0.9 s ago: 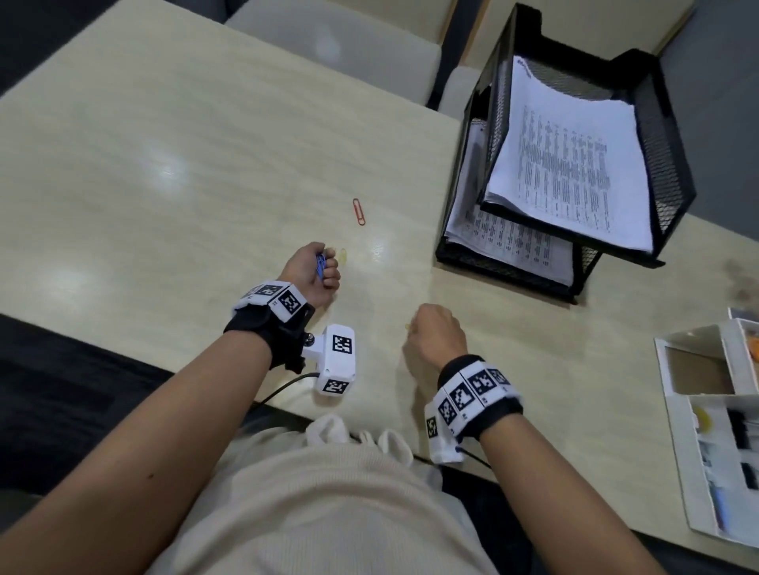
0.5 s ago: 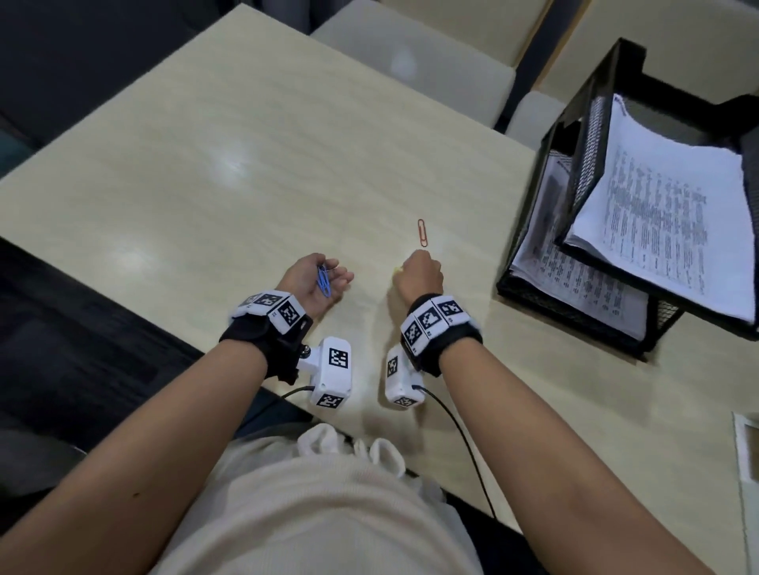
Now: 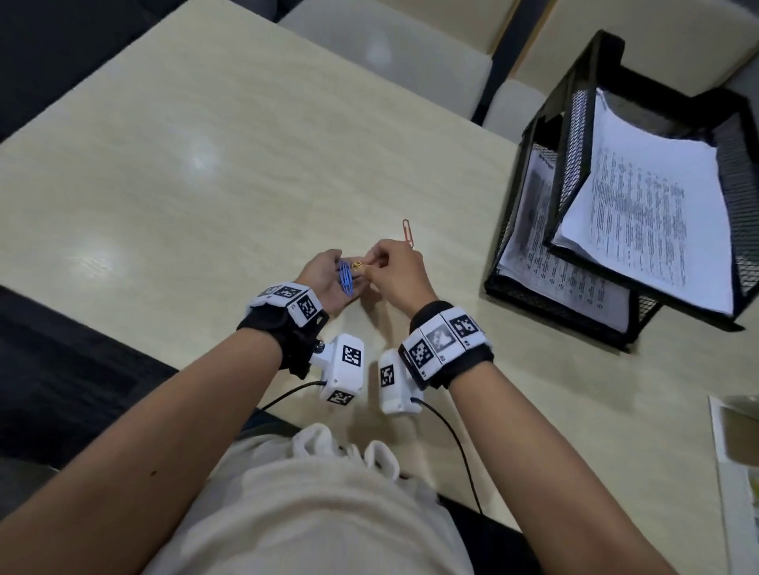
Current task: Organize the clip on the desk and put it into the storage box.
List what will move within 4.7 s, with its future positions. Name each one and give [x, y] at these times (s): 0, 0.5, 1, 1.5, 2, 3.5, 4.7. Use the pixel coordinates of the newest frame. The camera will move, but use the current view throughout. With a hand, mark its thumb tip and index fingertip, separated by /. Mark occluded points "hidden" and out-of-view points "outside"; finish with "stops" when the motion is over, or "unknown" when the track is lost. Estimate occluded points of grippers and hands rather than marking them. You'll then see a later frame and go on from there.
bunch of blue paper clips: [345, 276] [338, 286] [386, 317] [358, 309] [533, 401] outside outside
yellow paper clip: [357, 266] [343, 276] hidden hidden hidden hidden hidden
red paper clip: [408, 232] [408, 232] [408, 232] [410, 269] [575, 447] hidden hidden
white desk organizer box: [739, 474] [739, 474] [739, 474] [739, 474] [739, 474] outside outside
left hand: [341, 253]/[364, 261] [345, 265]/[350, 266] [399, 290]/[406, 304] [368, 280]/[378, 293] [550, 386]/[572, 396] outside [714, 299]/[700, 254]
right hand: [366, 270]/[364, 266] [420, 264]/[406, 262] [461, 301]/[453, 295] [438, 270]/[428, 266] [612, 469]/[591, 460] outside outside

